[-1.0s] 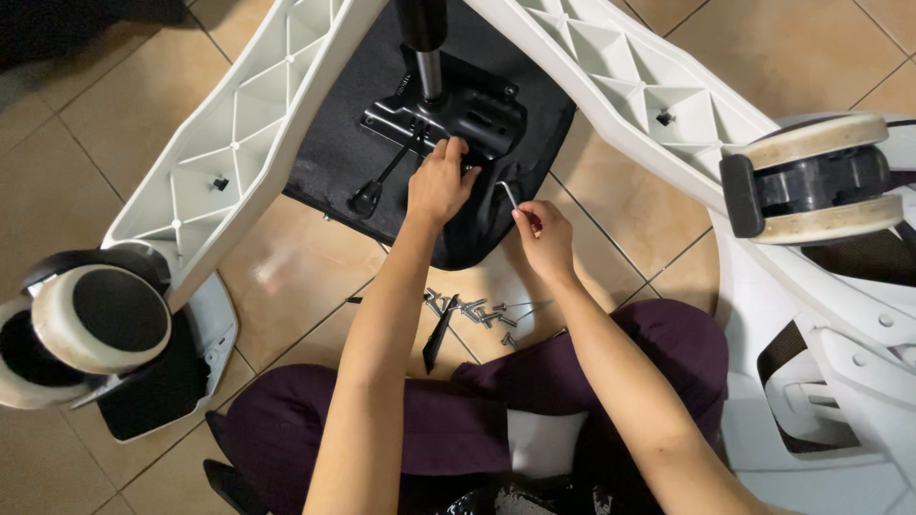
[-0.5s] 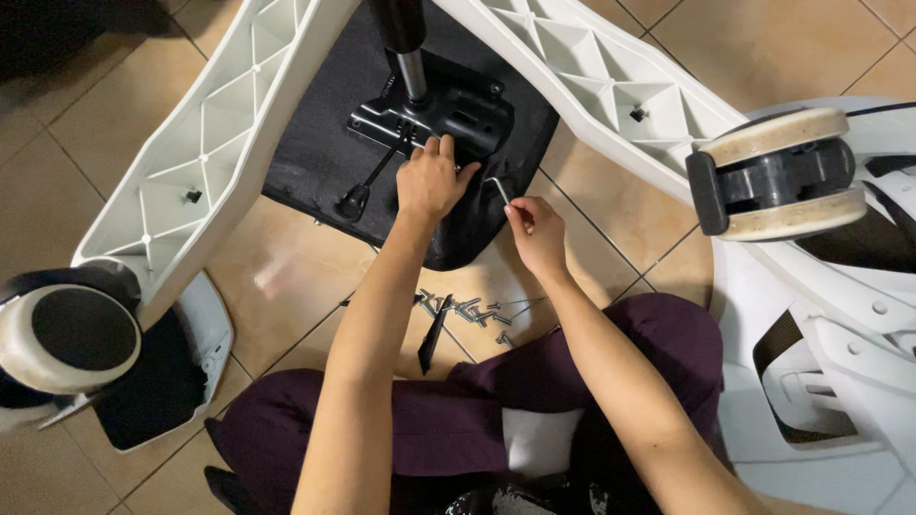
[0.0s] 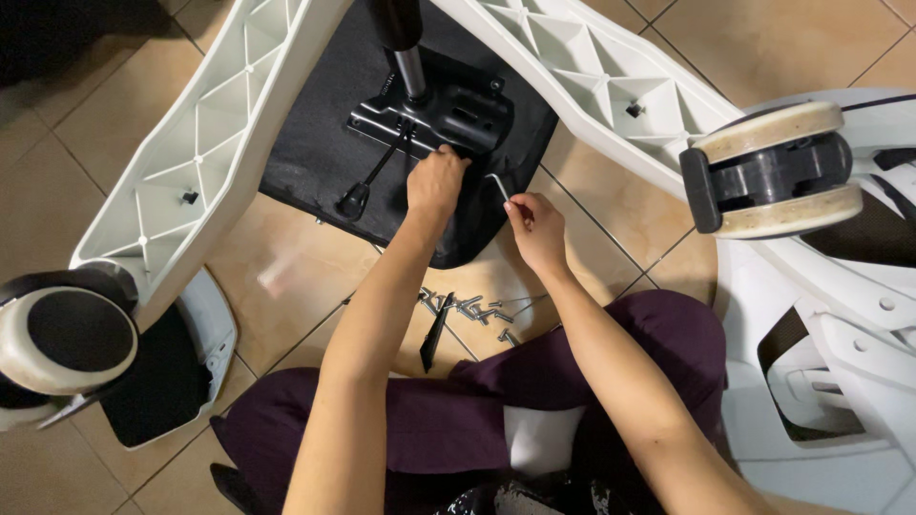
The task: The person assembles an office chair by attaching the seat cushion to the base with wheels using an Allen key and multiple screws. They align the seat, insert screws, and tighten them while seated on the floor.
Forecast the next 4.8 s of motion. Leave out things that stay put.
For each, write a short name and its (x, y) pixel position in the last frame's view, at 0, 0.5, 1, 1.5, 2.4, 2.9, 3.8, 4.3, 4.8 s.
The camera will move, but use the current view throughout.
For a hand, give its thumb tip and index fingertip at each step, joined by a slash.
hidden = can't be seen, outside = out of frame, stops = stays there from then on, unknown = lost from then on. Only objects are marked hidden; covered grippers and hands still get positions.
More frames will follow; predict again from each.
white wheeled chair base with black column and mounting plate: (396, 26) (396, 26) (396, 26) (396, 26) outside (744, 25) (795, 34) (718, 30) (670, 27)
black seat cushion: (408, 126) (408, 126) (408, 126) (408, 126) (408, 126) (408, 126) (314, 110) (293, 129) (287, 129)
silver Allen key: (501, 187) (499, 188) (498, 202) (494, 313) stops
left hand: (467, 162)/(449, 165) (449, 164)/(458, 153) (469, 218)/(455, 220) (469, 323)/(465, 315) (396, 106)/(428, 80) (457, 29)/(453, 2) (360, 251)/(398, 225) (314, 281)/(342, 261) (319, 278)/(315, 248)
right hand: (508, 203)/(513, 203) (508, 203)/(511, 203) (509, 218)/(513, 216) (501, 307)/(507, 298) (430, 52)/(429, 40) (561, 10)/outside outside unknown

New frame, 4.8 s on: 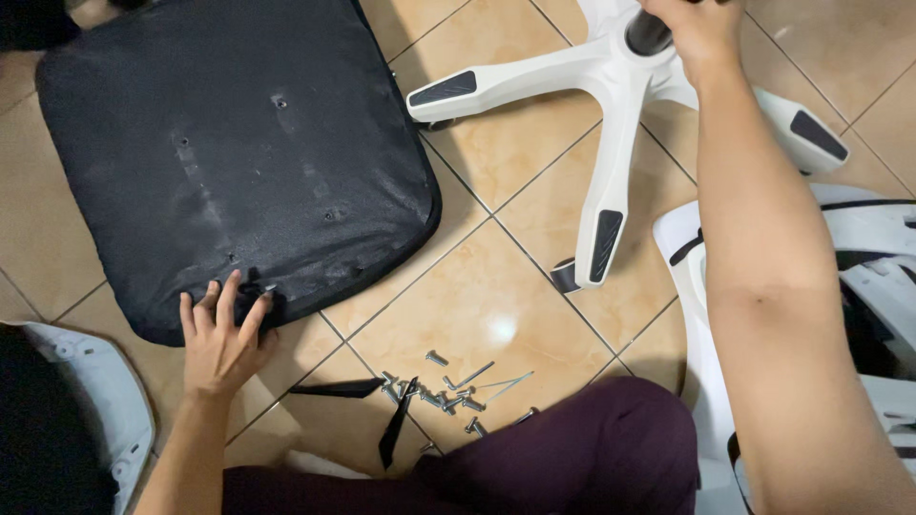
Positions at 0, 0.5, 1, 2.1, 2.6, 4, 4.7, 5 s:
white wheeled chair base with black column and mounting plate: (650, 89) (617, 85) (600, 66) (600, 66) (600, 66) (600, 66) (553, 58) (465, 129)
black seat cushion: (239, 160) (232, 173) (245, 171) (99, 309) (172, 215) (103, 226) (91, 265) (91, 265)
left hand: (268, 330)/(265, 296) (258, 342)/(256, 297) (206, 301)/(115, 313) outside/(42, 304) (141, 294)/(173, 285) (199, 304)/(209, 340) (393, 265)/(369, 241) (383, 303)/(362, 256)

